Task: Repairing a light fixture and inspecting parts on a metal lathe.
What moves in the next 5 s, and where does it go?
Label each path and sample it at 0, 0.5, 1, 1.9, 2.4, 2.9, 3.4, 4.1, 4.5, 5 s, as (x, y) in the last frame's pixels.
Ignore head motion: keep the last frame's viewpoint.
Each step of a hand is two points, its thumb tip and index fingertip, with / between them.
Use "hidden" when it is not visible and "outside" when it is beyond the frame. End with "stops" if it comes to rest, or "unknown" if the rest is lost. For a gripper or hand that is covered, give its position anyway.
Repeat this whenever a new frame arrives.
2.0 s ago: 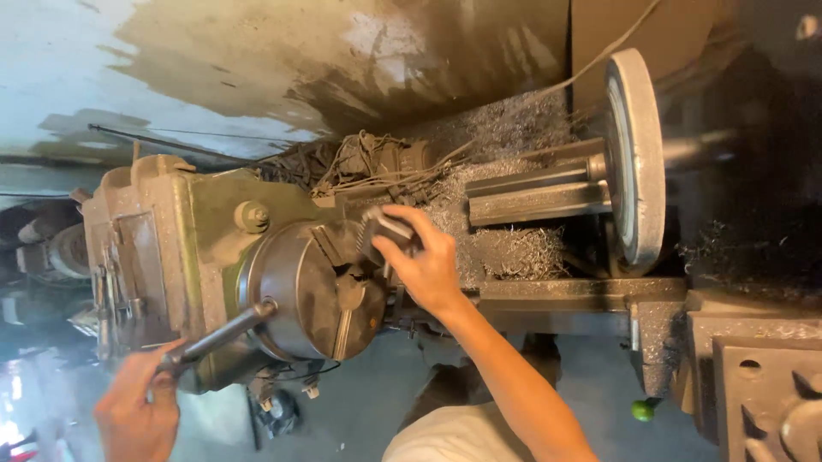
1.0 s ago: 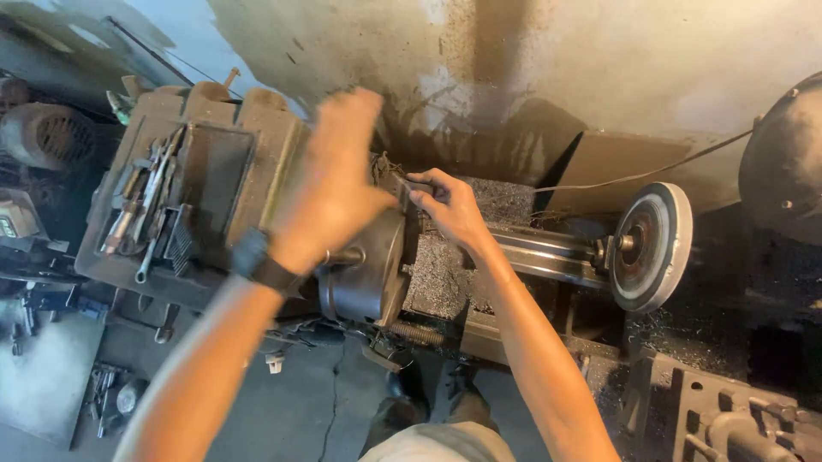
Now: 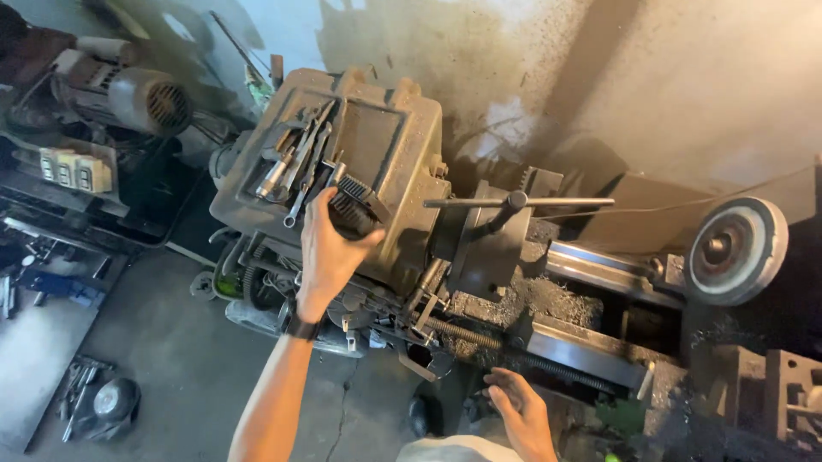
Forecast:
T-handle chuck key: (515, 203) (515, 203) (515, 203) (515, 203) (515, 203) (515, 203) (515, 203) (500, 212) stops
toothed steel chuck jaw: (352, 210) (432, 358) (393, 313) (498, 379) (528, 372) (527, 340) (506, 323) (508, 304) stops
toothed steel chuck jaw: (376, 204) (376, 204) (376, 204) (340, 204) (346, 212) (347, 210) (347, 210) (347, 210) (347, 210) (356, 252)
left hand: (380, 235)/(332, 190) (435, 412)/(415, 320) (419, 350)/(371, 287) (349, 232)/(344, 177) (336, 238)/(344, 188) (401, 313)/(406, 292) (470, 341)/(474, 328) (530, 139)/(554, 83) (352, 113)/(342, 73) (348, 252)/(333, 264)
right hand: (494, 391)/(494, 373) (470, 401)/(448, 363) (435, 322)/(441, 292) (525, 385)/(503, 374) (538, 402)/(533, 363) (509, 370)/(536, 335) (492, 350)/(513, 319) (490, 321)/(512, 293) (491, 323)/(512, 296) (513, 353)/(559, 323)

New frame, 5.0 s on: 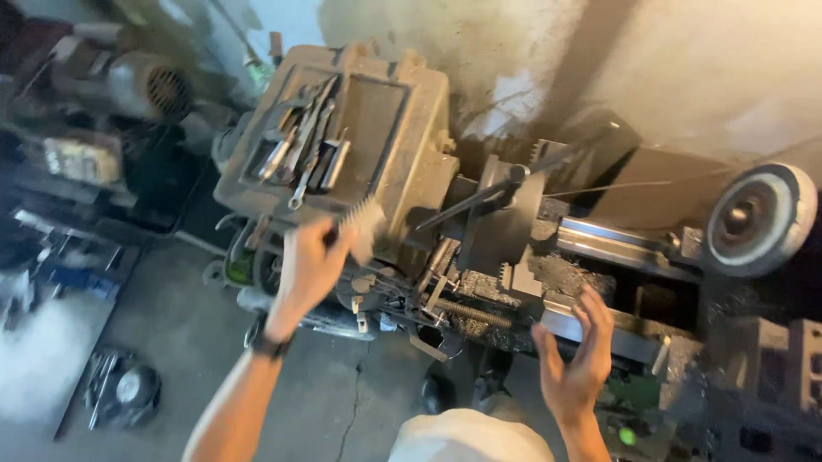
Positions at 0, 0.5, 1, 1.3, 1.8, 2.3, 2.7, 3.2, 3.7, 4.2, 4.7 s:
T-handle chuck key: (516, 177) (516, 177) (487, 181) (501, 168) (524, 178) (551, 182) (529, 159) (532, 184) (531, 186) (518, 169) (527, 177)
toothed steel chuck jaw: (363, 228) (523, 390) (527, 258) (497, 249) (503, 252) (507, 244) (508, 242) (508, 243) (505, 243) hidden hidden
left hand: (355, 228)/(340, 241) (516, 406)/(513, 395) (489, 254)/(477, 249) (484, 211)/(477, 200) (560, 130)/(586, 46) (537, 208)/(590, 112) (514, 186)/(560, 76) (580, 131)/(625, 38) (527, 202)/(583, 103) (489, 127)/(536, 49) (454, 229)/(443, 207)
right hand: (528, 325)/(575, 292) (534, 419)/(548, 376) (538, 247)/(543, 249) (513, 243)/(504, 244) (519, 240)/(493, 241) (521, 234)/(494, 235) (520, 227)/(496, 229) (519, 231)/(499, 234) (521, 230)/(498, 229) (675, 245)/(655, 241) (624, 197)/(669, 147)

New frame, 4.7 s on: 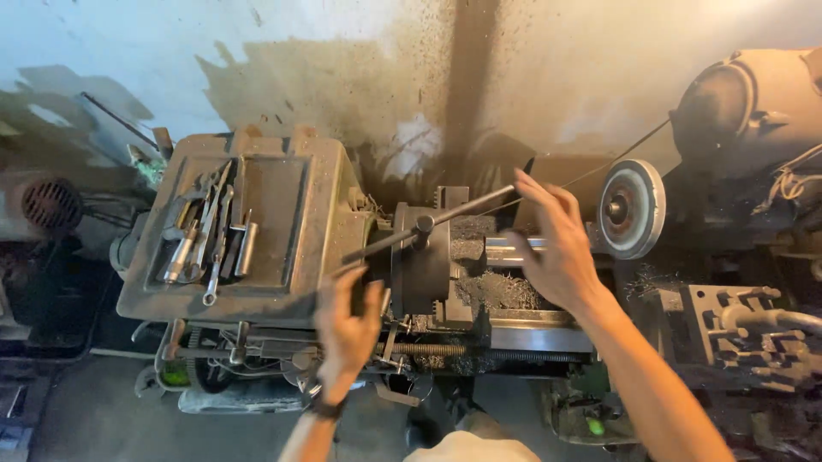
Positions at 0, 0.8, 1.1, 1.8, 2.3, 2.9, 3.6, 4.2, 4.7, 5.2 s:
left hand: (374, 286)/(358, 268) (432, 241)/(424, 228) (430, 240)/(423, 227) (431, 233)/(420, 224) (435, 237)/(423, 230) (427, 231)/(419, 223) (433, 234)/(425, 229) (423, 232)/(407, 224) (432, 241)/(419, 235) (429, 243)/(424, 237)
right hand: (503, 229)/(521, 183) (373, 314)/(320, 262) (395, 316)/(378, 276) (454, 206)/(484, 144) (451, 239)/(443, 173) (356, 245)/(354, 222) (482, 304)/(468, 226) (370, 278)/(321, 224) (347, 231)/(336, 224) (368, 176)/(357, 164)

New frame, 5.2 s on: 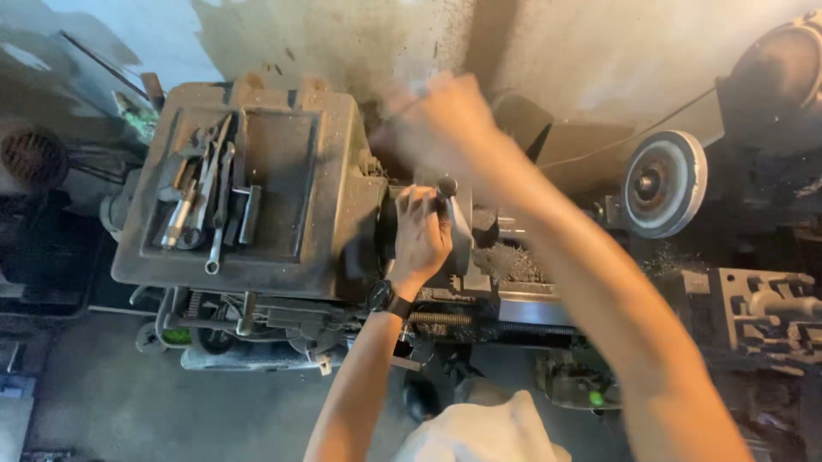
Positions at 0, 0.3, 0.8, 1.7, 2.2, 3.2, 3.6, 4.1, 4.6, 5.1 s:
T-handle chuck key: (446, 189) (442, 195) (444, 189) (444, 184) (441, 192) (435, 206) (435, 188) (436, 198) (438, 208) (438, 191)
left hand: (448, 218)/(443, 211) (452, 221)/(451, 214) (441, 218)/(433, 208) (447, 215)/(444, 201) (442, 214)/(444, 202) (448, 217)/(443, 208) (438, 214)/(426, 194) (450, 213)/(448, 210) (458, 223)/(446, 217) (448, 210)/(438, 212)
right hand: (390, 142)/(376, 127) (391, 296)/(342, 243) (362, 231)/(356, 212) (368, 236)/(327, 192) (382, 227)/(355, 177) (394, 207)/(378, 163) (387, 244)/(372, 206) (349, 201)/(378, 182) (351, 147)/(347, 141) (360, 278)/(317, 232)

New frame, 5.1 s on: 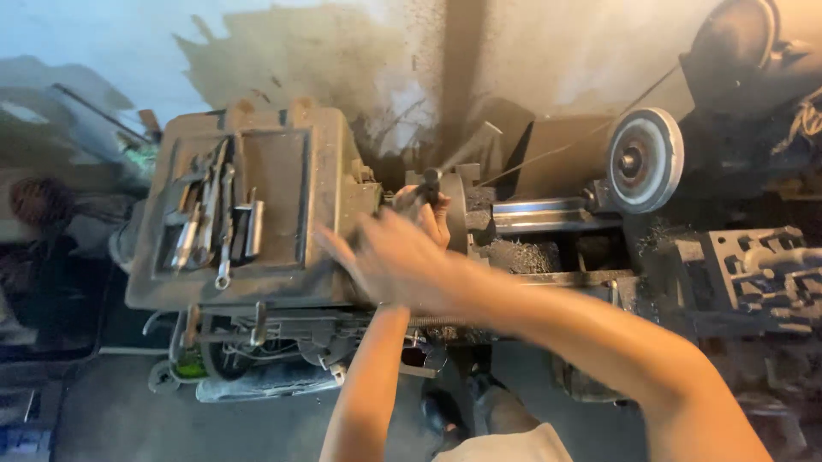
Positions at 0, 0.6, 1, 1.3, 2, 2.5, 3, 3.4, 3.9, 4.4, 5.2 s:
T-handle chuck key: (432, 178) (431, 185) (429, 193) (413, 200) stops
grinding wheel on shaft: (643, 160) (643, 160) (643, 160) (643, 160) (607, 173) (549, 192) (567, 182) (657, 148) (630, 150) stops
left hand: (443, 198)/(434, 201) (450, 202)/(443, 192) (448, 210)/(440, 199) (526, 357)/(525, 344) (647, 83)/(633, 85) (580, 132)/(562, 129) (597, 120)/(583, 121) (702, 149)/(679, 124) (670, 163)/(659, 134) stops
right hand: (367, 266)/(323, 225) (389, 334)/(396, 273) (540, 351)/(540, 337) outside (770, 133)/(776, 115) (794, 107)/(784, 107) (804, 96)/(798, 93) outside outside outside outside

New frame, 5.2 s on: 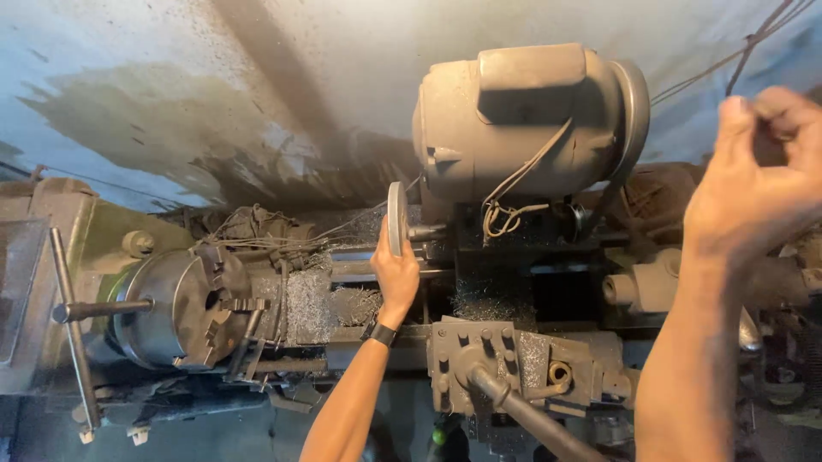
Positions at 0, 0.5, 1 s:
grinding wheel on shaft: (398, 222) (389, 225) (317, 362)
left hand: (406, 242)/(386, 214) (398, 236)/(381, 211) (318, 377)/(312, 369)
right hand: (694, 155)/(699, 157) (715, 111)/(702, 123) unknown

